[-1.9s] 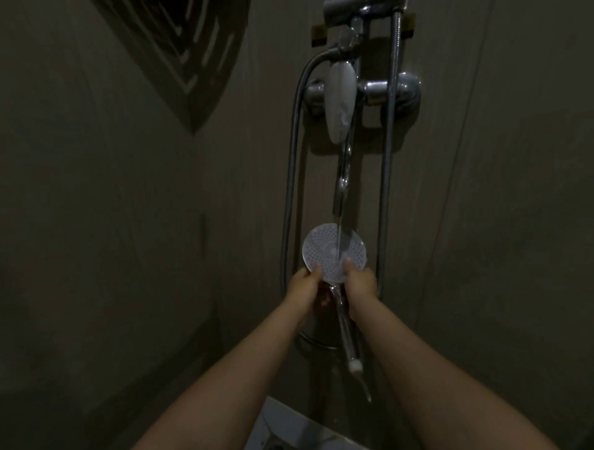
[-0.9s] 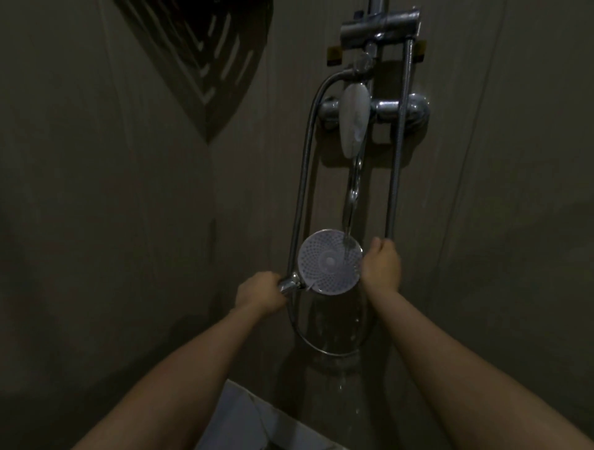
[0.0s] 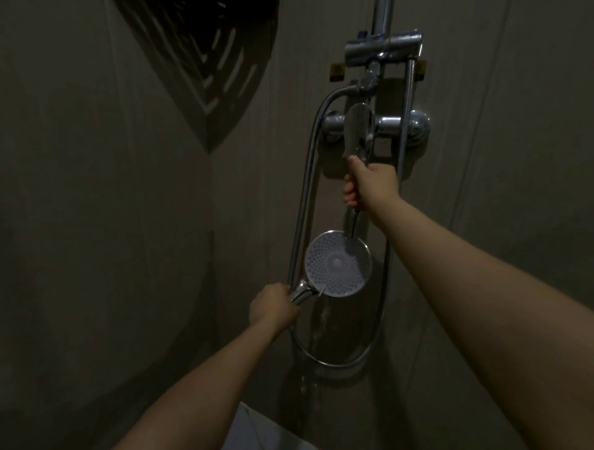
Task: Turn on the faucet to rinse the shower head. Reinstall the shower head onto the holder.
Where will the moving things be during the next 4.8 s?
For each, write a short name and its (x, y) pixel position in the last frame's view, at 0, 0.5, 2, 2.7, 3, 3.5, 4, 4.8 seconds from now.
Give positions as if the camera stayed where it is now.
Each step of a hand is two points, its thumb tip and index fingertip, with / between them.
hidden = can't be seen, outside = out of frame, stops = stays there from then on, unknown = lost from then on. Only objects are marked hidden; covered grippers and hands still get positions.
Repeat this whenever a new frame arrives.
round chrome shower head: (333, 267) (297, 242) (240, 157) outside outside outside outside outside
flexible metal shower hose: (334, 366) (334, 366) (334, 366) (334, 366) (334, 366) (444, 169) (445, 149) (443, 96)
left hand: (295, 305)/(291, 298) (273, 294)/(269, 292) (254, 188)/(250, 189) outside outside outside outside outside
right hand: (351, 157)/(346, 176) (333, 231)/(325, 256) (261, 150)/(257, 138) outside (405, 41)/(412, 35) (409, 95)/(407, 99) (390, 71)/(394, 73) (416, 5)/outside

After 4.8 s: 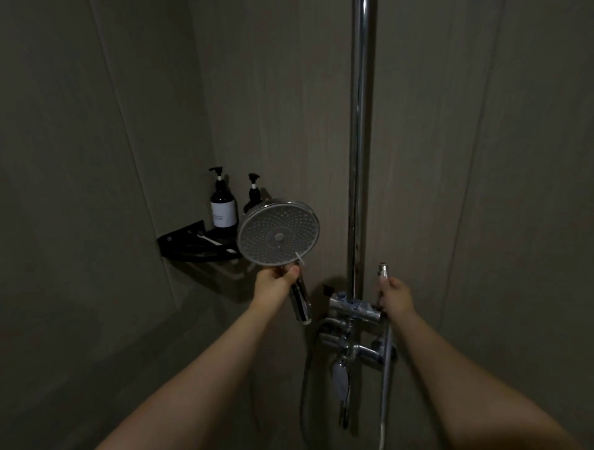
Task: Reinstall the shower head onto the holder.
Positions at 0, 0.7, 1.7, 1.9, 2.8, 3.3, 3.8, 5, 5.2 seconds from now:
round chrome shower head: (280, 239) (172, 130) (103, 152) (99, 167) (127, 200) (135, 211) (139, 216) (138, 233) (140, 233)
flexible metal shower hose: (384, 408) (341, 378) (331, 350) (335, 355) (314, 364) (325, 378) (313, 390) (328, 398) (326, 401)
left hand: (295, 270)/(298, 270) (209, 174)/(214, 181) (163, 177)/(171, 182) (160, 186)/(170, 191) (177, 222)/(185, 225) (183, 227)/(194, 228) (188, 234)/(199, 234) (189, 248)/(197, 249) (190, 247)/(197, 248)
right hand: (379, 276)/(375, 285) (278, 263)/(272, 275) (255, 246)/(256, 267) (245, 261)/(246, 279) (252, 276)/(242, 304) (236, 301)/(245, 299) (233, 304)/(246, 311) (248, 300)/(250, 311) (250, 298)/(248, 316)

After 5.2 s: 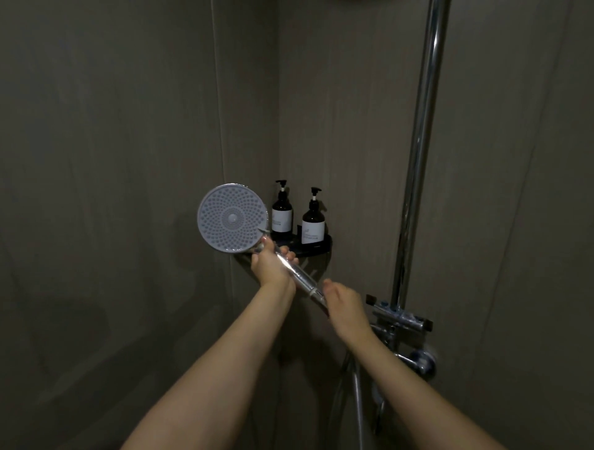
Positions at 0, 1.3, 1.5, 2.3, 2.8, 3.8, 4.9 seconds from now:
round chrome shower head: (237, 223) (244, 223) (261, 224) (272, 225) (259, 234) (297, 288) (335, 312)
flexible metal shower hose: (358, 408) (349, 413) (354, 420) (355, 430) (361, 439) outside outside
left hand: (272, 239)/(275, 240) (277, 240)/(282, 243) (290, 246)/(294, 252) (300, 247)/(301, 257) (297, 258)/(294, 267) (330, 320)/(334, 320) (352, 344)/(356, 345)
right hand: (317, 285)/(315, 297) (299, 312)/(307, 311) (303, 324)/(316, 329) (304, 328)/(307, 324) (315, 320)/(316, 317) (322, 379)/(333, 377) (384, 338)/(379, 344)

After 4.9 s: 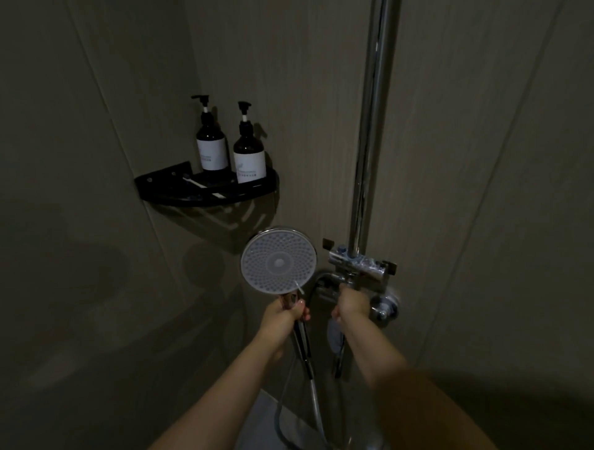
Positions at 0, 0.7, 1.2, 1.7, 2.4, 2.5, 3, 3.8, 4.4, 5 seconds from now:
round chrome shower head: (280, 267) (274, 265) (250, 254) (271, 246) (204, 265) (196, 269) (213, 274) (227, 281) (218, 286) (209, 288)
flexible metal shower hose: (320, 431) (319, 420) (295, 439) (304, 422) (271, 420) (270, 421) (282, 428) (282, 433) (288, 434) (283, 431)
left hand: (302, 303)/(306, 304) (296, 303)/(299, 301) (277, 284)/(272, 279) (267, 293)/(268, 285) (215, 307)/(212, 308) (206, 311)/(203, 314) (217, 314)/(211, 320) (229, 320)/(224, 326) (224, 324)/(219, 330) (216, 328)/(213, 333)
right hand: (342, 287)/(336, 293) (338, 298)/(339, 292) (268, 332)/(271, 318) (273, 337)/(266, 328) (331, 342)/(344, 342) (329, 342)/(337, 343) stops

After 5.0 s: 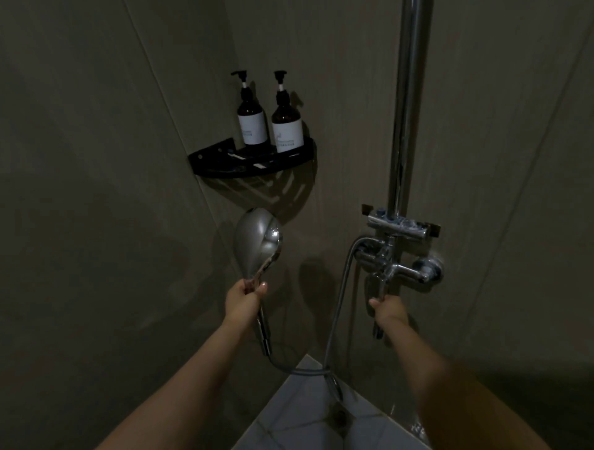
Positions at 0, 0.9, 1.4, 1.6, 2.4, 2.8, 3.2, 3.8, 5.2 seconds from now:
round chrome shower head: (256, 250) (253, 253) (257, 251) (257, 248) (299, 219) (386, 195) (497, 149) (526, 91) (508, 68)
flexible metal shower hose: (327, 373) (327, 373) (330, 374) (328, 371) (327, 363) (362, 369) (409, 362) (394, 318) (399, 306)
left hand: (264, 284)/(262, 288) (263, 288)/(260, 290) (265, 285)/(262, 290) (265, 281)/(262, 285) (302, 259)/(305, 251) (365, 238)/(374, 232) (406, 216)/(410, 206) (385, 221)/(386, 215) (437, 218)/(431, 220)
right hand: (372, 301)/(376, 303) (372, 301)/(375, 304) (375, 300)/(378, 305) (374, 302)/(382, 308) (354, 248)/(351, 248) (367, 224)/(369, 199) (461, 177)/(483, 158) (489, 125)/(513, 97) (472, 100)/(499, 71)

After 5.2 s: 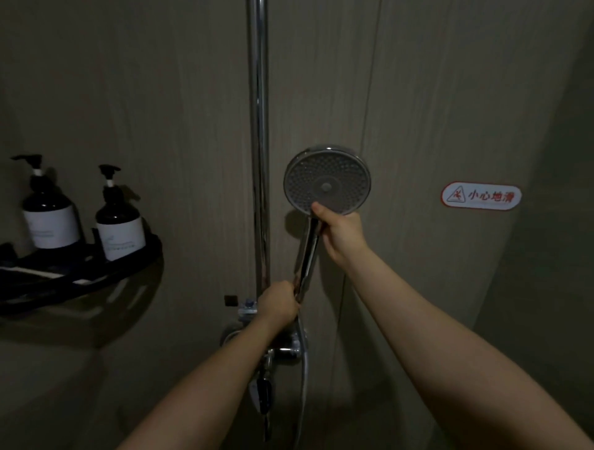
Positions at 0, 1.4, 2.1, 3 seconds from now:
round chrome shower head: (326, 188) (305, 212) (302, 226) (303, 227)
flexible metal shower hose: (302, 404) (288, 375) (289, 363) (287, 389)
right hand: (310, 209)/(319, 188) (293, 231)/(300, 219) (291, 246)/(293, 237) (294, 247)/(298, 241)

